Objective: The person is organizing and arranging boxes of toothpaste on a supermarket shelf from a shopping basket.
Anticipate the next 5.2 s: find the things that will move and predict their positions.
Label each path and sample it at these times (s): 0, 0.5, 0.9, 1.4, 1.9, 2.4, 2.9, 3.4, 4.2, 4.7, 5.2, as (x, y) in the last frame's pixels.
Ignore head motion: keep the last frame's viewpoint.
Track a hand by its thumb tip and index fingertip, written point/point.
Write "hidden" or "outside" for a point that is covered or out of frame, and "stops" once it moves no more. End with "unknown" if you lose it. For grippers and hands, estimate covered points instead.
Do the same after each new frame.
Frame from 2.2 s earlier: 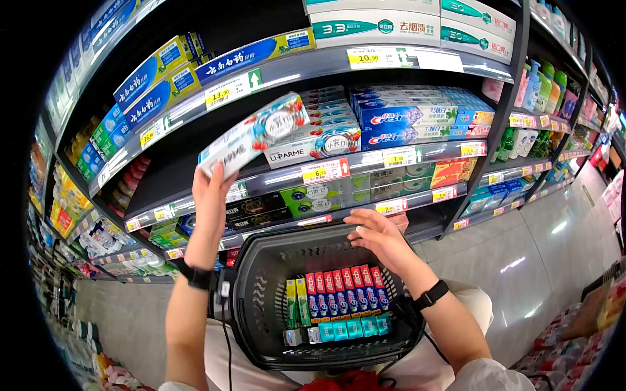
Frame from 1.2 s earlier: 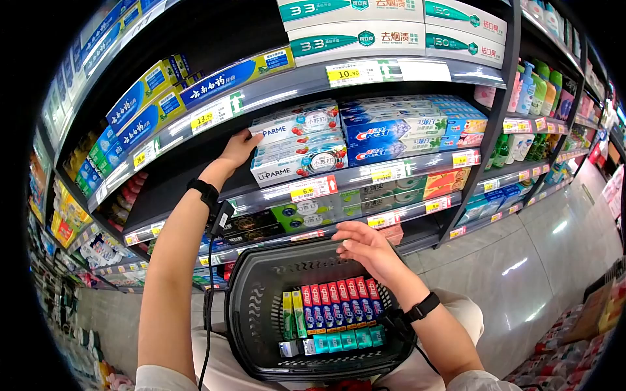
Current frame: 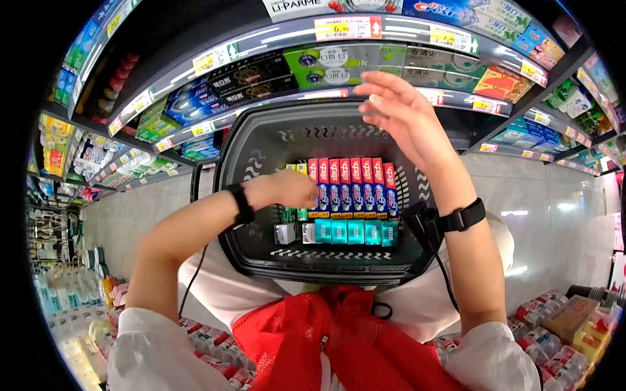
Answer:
white LI-PARME toothpaste box: (286, 233) (285, 233) (280, 181) (321, 141) (310, 139) (311, 145) (295, 135) (307, 153) (305, 156) (303, 155) (300, 148)
left hand: (310, 205)/(308, 194) (293, 235)/(280, 228) (262, 172)/(258, 165) (302, 167)/(310, 153) (279, 144)/(305, 157) (271, 136)/(307, 152) (251, 114)/(281, 127) (269, 134)/(289, 145) (265, 131)/(289, 142) (262, 130)/(285, 144) (258, 128)/(277, 134)
right hand: (379, 94)/(366, 73) (393, 89)/(376, 67) (370, 100)/(358, 91) (383, 97)/(364, 115) (381, 85)/(359, 101) (364, 90)/(354, 116) (361, 103)/(354, 126) (366, 127)/(356, 143) (365, 128)/(351, 157) (363, 129)/(349, 155) (363, 121)/(354, 137)

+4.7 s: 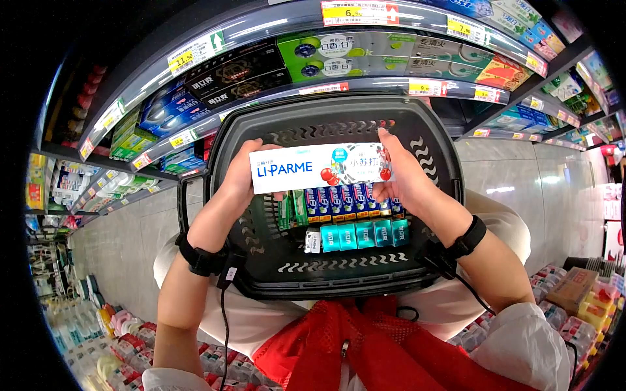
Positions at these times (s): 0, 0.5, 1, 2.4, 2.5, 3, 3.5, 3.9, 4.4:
white LI-PARME toothpaste box: (322, 166) (320, 159) (322, 152) (309, 162) (310, 161) (310, 146) (311, 136) (312, 132) (319, 150)
left hand: (260, 136)/(287, 150) (254, 134)/(275, 139) (247, 130)/(278, 132) (244, 131)/(275, 148) (246, 130)/(275, 142) (238, 119)/(258, 128) (240, 116)/(261, 121) (239, 117)/(260, 124) (288, 175)/(279, 143)
right hand: (380, 128)/(362, 158) (385, 121)/(370, 138) (382, 128)/(369, 133) (373, 126)/(348, 162) (374, 123)/(352, 155) (373, 126)/(359, 126) (371, 129)/(365, 114) (373, 122)/(369, 110) (371, 122)/(372, 116)

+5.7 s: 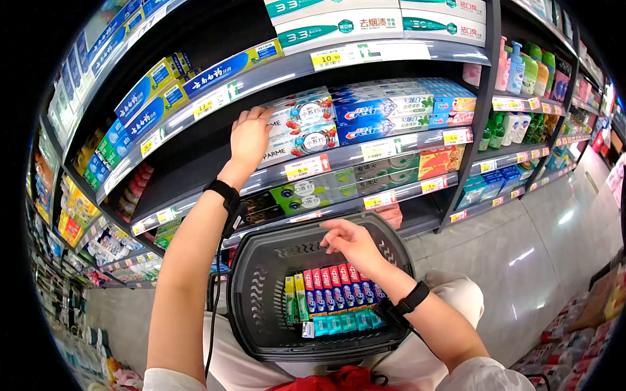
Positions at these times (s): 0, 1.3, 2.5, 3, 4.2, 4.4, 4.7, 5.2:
white LI-PARME toothpaste box: (308, 329) (308, 330) (304, 258) (297, 246) (295, 251) (296, 252) (297, 249) (293, 240)
left hand: (269, 124)/(273, 108) (315, 331)/(311, 315) (282, 267)/(289, 249) (255, 238)/(272, 242) (276, 269)/(271, 244) (276, 267)/(273, 246) (274, 262)/(273, 241) (273, 254)/(252, 224)
right hand: (329, 235)/(322, 224) (374, 198)/(367, 192) (327, 224)/(331, 233) (333, 216)/(327, 221) (321, 228)/(321, 221) (322, 230)/(323, 225) (322, 229)/(325, 222) (332, 213)/(328, 211)

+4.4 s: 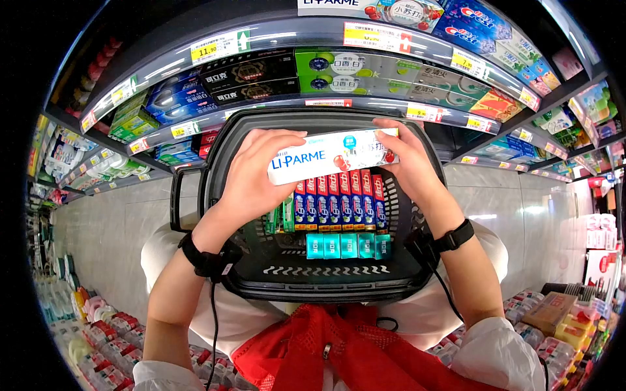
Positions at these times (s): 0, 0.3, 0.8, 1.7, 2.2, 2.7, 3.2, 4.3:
white LI-PARME toothpaste box: (334, 154) (335, 149) (337, 135) (343, 138) (347, 136) (339, 135) (347, 144) outside
left hand: (295, 172)/(301, 139) (292, 163)/(301, 130) (292, 150)/(270, 96) (287, 138)/(288, 127) (290, 149)/(286, 120) (279, 131)/(282, 126) (300, 161)/(296, 137) outside
right hand: (380, 131)/(374, 122) (381, 129)/(377, 119) (406, 113)/(393, 106) (409, 114)/(395, 113) (410, 117)/(394, 112) (404, 113)/(387, 118) (407, 115)/(394, 115) (477, 112)/(448, 94)

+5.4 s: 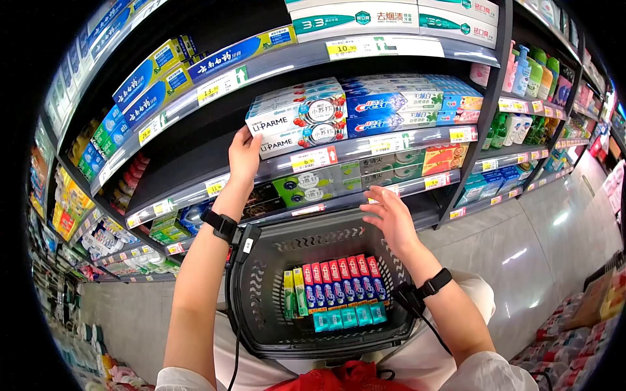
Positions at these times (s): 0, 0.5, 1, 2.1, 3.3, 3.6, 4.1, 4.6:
teal and white toothpaste box: (321, 322) (321, 322) (321, 322) (321, 322) (321, 322) (321, 322) (288, 323) (260, 304)
dark gray shopping basket: (324, 286) (324, 286) (324, 286) (301, 291) (279, 292) stops
left hand: (260, 131)/(252, 122) (257, 132)/(248, 124) (264, 203)/(265, 192) (242, 275)/(246, 270) (236, 289)/(237, 277) (252, 310)/(257, 299) (280, 333)/(294, 305) (246, 297)/(249, 282)
right hand: (385, 189)/(373, 186) (381, 189)/(368, 185) (396, 208)/(393, 207) (376, 259)/(395, 241) (334, 258)/(349, 239) (304, 268)/(314, 251) (313, 273)/(324, 257) (314, 276)/(328, 259)

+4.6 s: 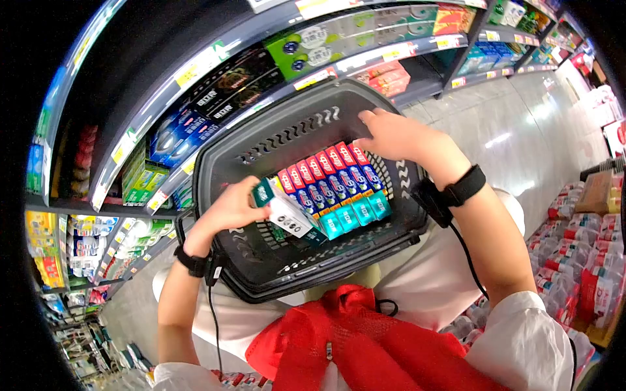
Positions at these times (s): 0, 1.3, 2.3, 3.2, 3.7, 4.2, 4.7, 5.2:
teal and white toothpaste box: (289, 212) (269, 144) (264, 139) (261, 143) (266, 135) (268, 145) (270, 144) (276, 135)
dark gray shopping basket: (311, 191) (295, 190) stops
left hand: (268, 208)/(264, 189) (191, 156)/(224, 159) (184, 151)/(218, 152) (176, 155)/(211, 151) (186, 154)/(210, 146) (182, 156)/(216, 153) (185, 152)/(220, 155) (205, 159)/(225, 148)
right hand: (358, 142)/(367, 120) (295, 82)/(290, 104) (304, 75)/(290, 100) (306, 77)/(296, 101) (312, 74)/(301, 92) (311, 82)/(305, 102) (312, 89)/(309, 109) (327, 75)/(311, 90)

